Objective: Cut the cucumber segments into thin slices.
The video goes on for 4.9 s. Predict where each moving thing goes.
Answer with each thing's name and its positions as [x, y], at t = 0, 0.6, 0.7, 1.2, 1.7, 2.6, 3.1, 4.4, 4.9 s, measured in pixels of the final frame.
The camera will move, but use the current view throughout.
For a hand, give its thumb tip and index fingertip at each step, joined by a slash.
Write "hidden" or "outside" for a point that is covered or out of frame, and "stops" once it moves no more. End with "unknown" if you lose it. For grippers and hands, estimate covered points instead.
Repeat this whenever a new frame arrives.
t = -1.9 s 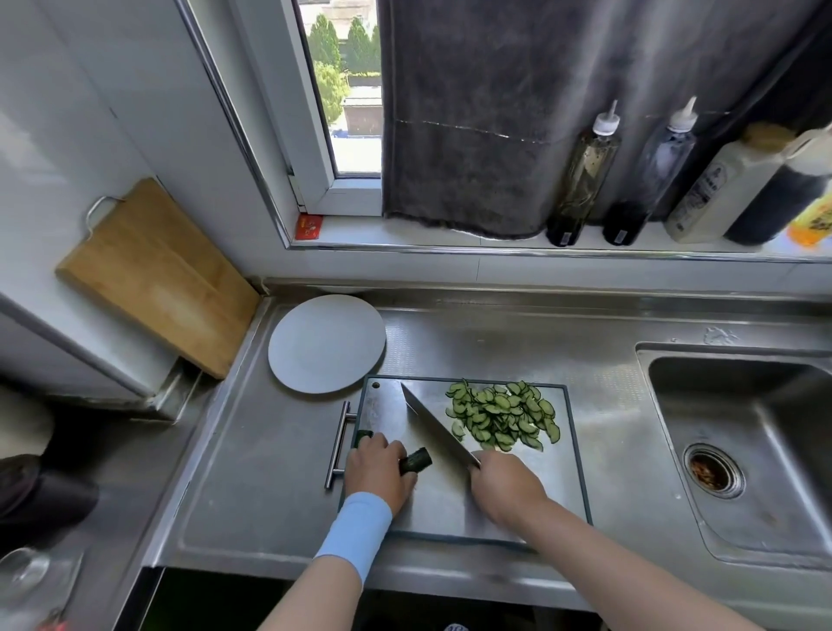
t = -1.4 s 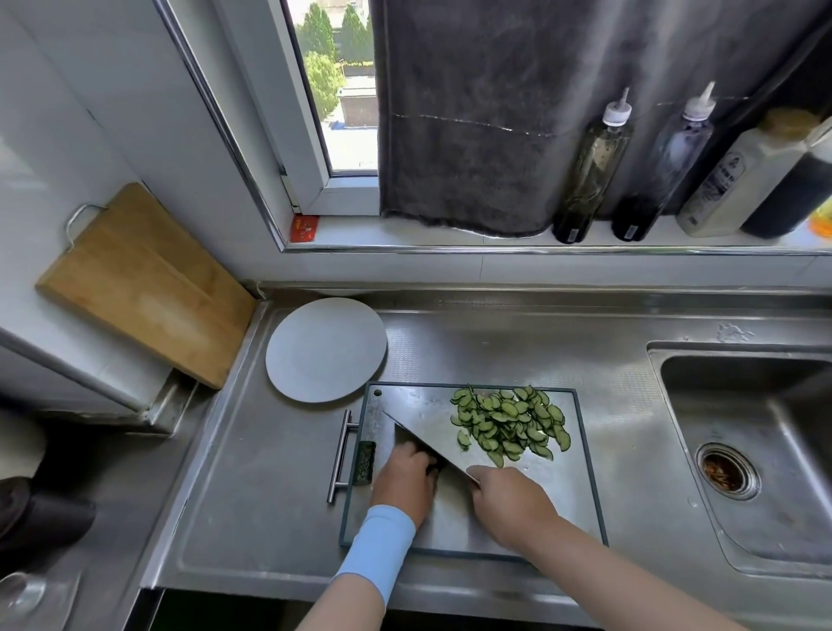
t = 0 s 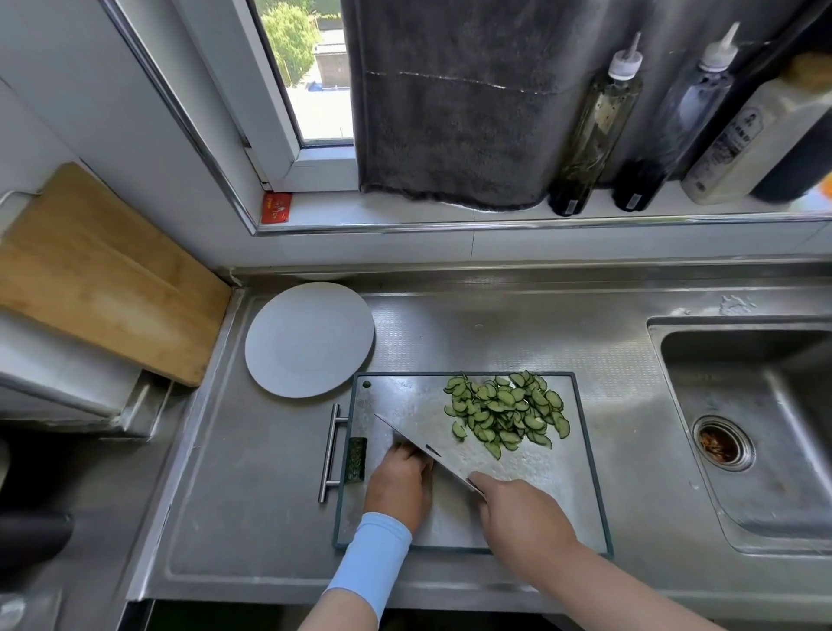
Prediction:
steel kitchen knife: [430, 451] [436, 456] [431, 448] [424, 448] [434, 460] [439, 468] [413, 442] [426, 463] [432, 462]
right hand: [489, 494]/[474, 492] [493, 497]/[476, 496] [487, 493]/[474, 504] [481, 496]/[469, 499] [492, 502]/[472, 499] [501, 513]/[487, 513] [469, 486]/[456, 490] [484, 509]/[473, 508] [492, 510]/[480, 518]

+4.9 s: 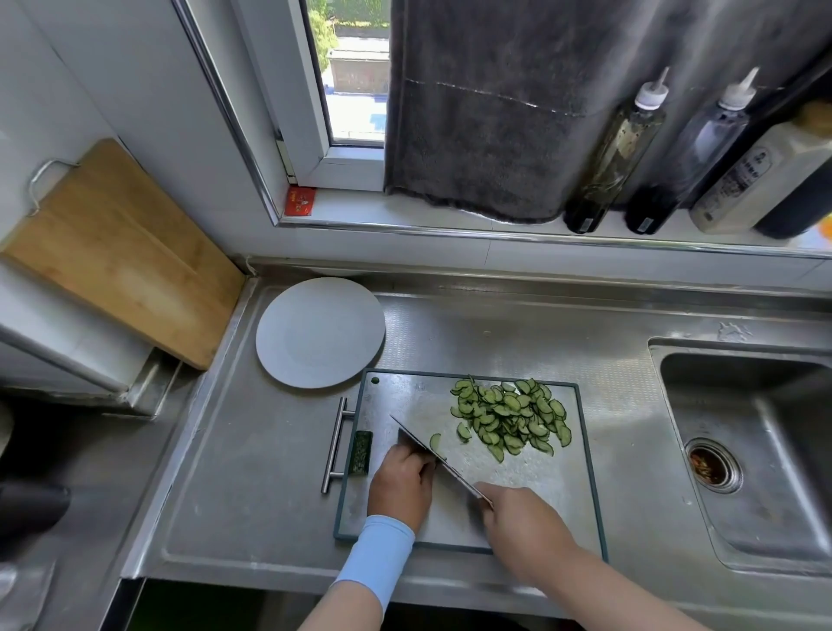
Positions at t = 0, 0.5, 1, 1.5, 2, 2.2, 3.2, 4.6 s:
steel kitchen knife: [439, 459] [419, 443] [444, 468] [421, 443] [443, 468] [441, 463] [440, 470] [427, 456]
right hand: [496, 510]/[484, 516] [473, 488]/[466, 496] [500, 516]/[485, 511] [471, 488]/[459, 497] [502, 516]/[491, 524] [496, 510]/[488, 523] [496, 519]/[487, 522] [482, 505]/[472, 518]

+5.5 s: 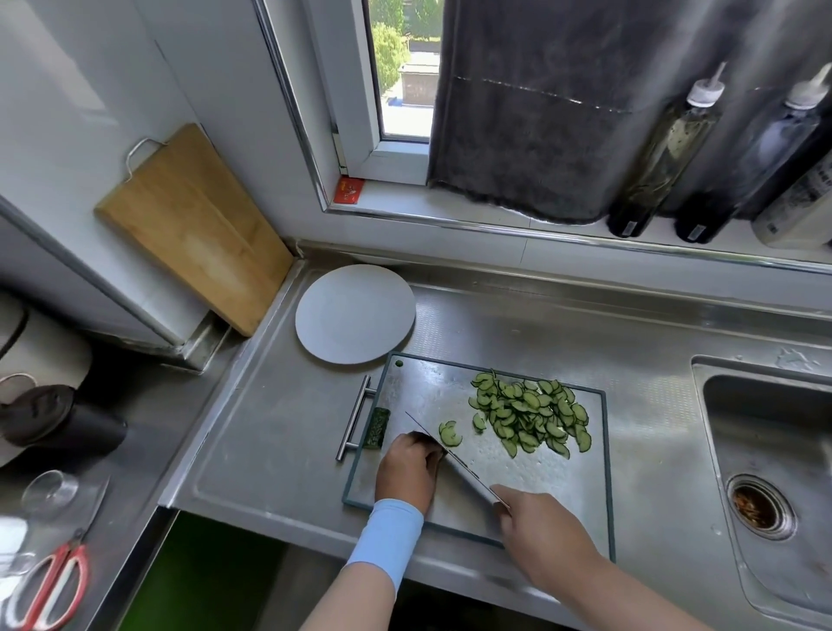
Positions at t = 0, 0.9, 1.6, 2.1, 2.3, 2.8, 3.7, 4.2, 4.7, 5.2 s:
steel kitchen knife: [455, 462] [449, 461] [444, 460] [465, 420] [469, 420] [459, 457] [436, 427] [455, 451] [432, 428] [451, 458]
right hand: [513, 514]/[512, 525] [503, 513]/[492, 518] [501, 511]/[496, 525] [509, 467]/[495, 483] [512, 466]/[497, 455] [517, 507]/[503, 503] [487, 477]/[479, 484] [510, 501]/[502, 509] [480, 479]/[469, 491] [509, 507]/[506, 519]

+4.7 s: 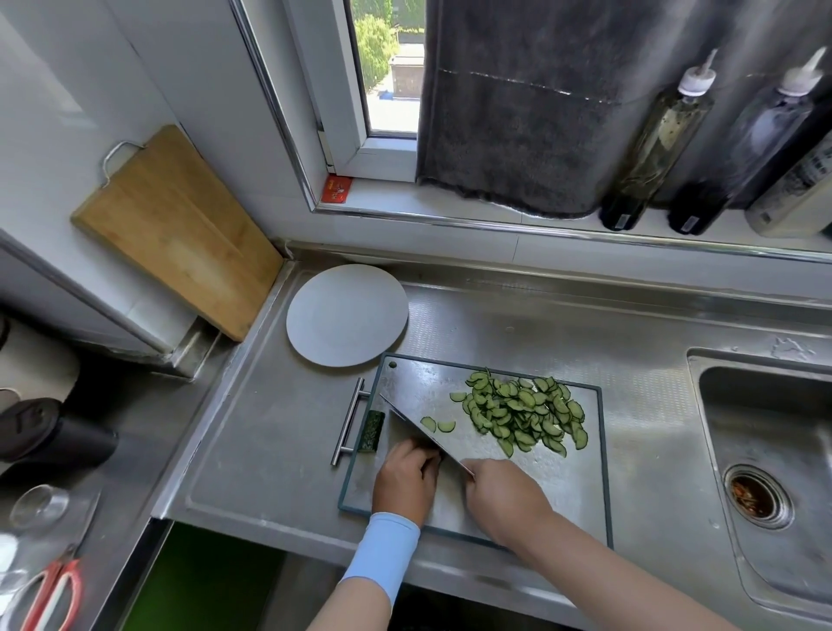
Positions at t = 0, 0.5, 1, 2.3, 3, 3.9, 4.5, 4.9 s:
steel kitchen knife: [426, 431] [446, 461] [429, 439] [426, 439] [440, 460] [447, 474] [428, 452] [438, 467]
right hand: [476, 482]/[466, 494] [506, 510]/[503, 522] [489, 495]/[476, 503] [481, 493]/[473, 505] [493, 506]/[493, 524] [504, 516]/[506, 540] [489, 504]/[484, 520] [494, 511]/[496, 533]

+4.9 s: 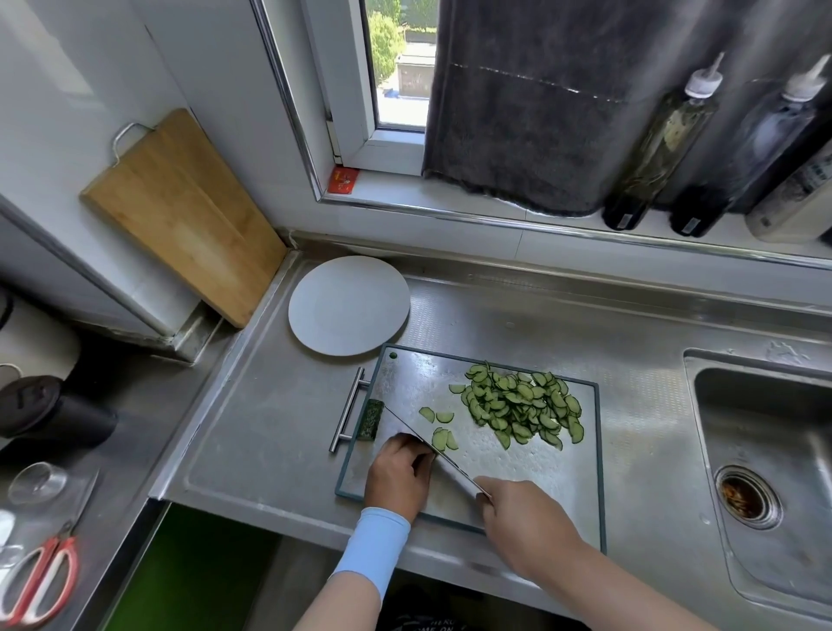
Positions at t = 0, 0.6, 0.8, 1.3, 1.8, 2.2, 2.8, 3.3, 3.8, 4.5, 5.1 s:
steel kitchen knife: [437, 454] [421, 435] [424, 442] [431, 455] [424, 441] [438, 461] [421, 439] [437, 462] [422, 443] [433, 461] [423, 447]
right hand: [490, 499]/[492, 520] [475, 489]/[470, 502] [477, 492]/[472, 505] [485, 503]/[477, 516] [478, 496]/[475, 509] [491, 506]/[492, 524] [475, 497]/[473, 509] [493, 508]/[492, 526] [479, 500]/[473, 513] [490, 510]/[491, 530] [477, 501]/[476, 516]

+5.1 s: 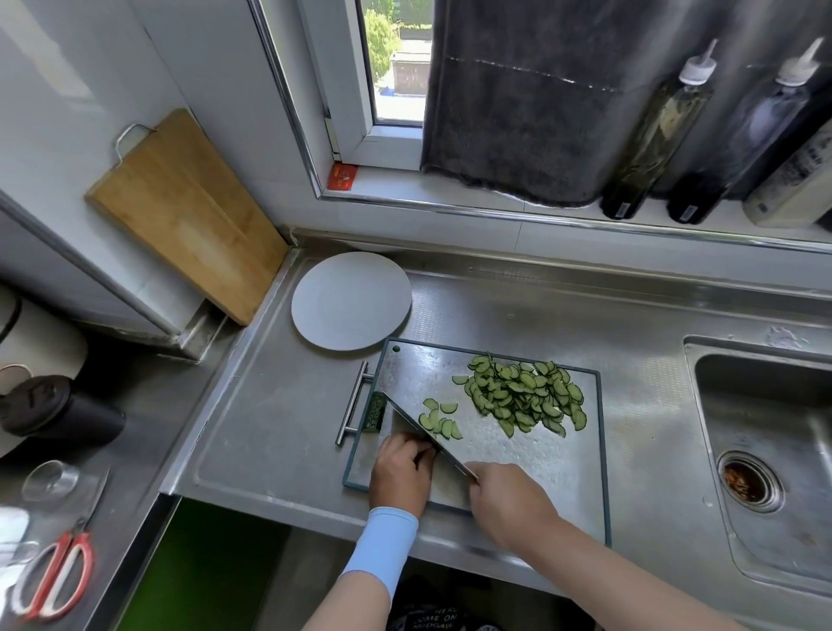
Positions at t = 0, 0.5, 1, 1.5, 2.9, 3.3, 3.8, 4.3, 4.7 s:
steel kitchen knife: [428, 436] [450, 458] [447, 454] [436, 446] [440, 443] [441, 443] [435, 438] [428, 427] [423, 407]
right hand: [483, 487]/[481, 502] [499, 496]/[507, 523] [494, 493]/[505, 520] [486, 487]/[491, 512] [484, 487]/[490, 511] [485, 486]/[494, 512] [485, 485]/[487, 507] [476, 476]/[468, 495] [459, 445]/[453, 462]

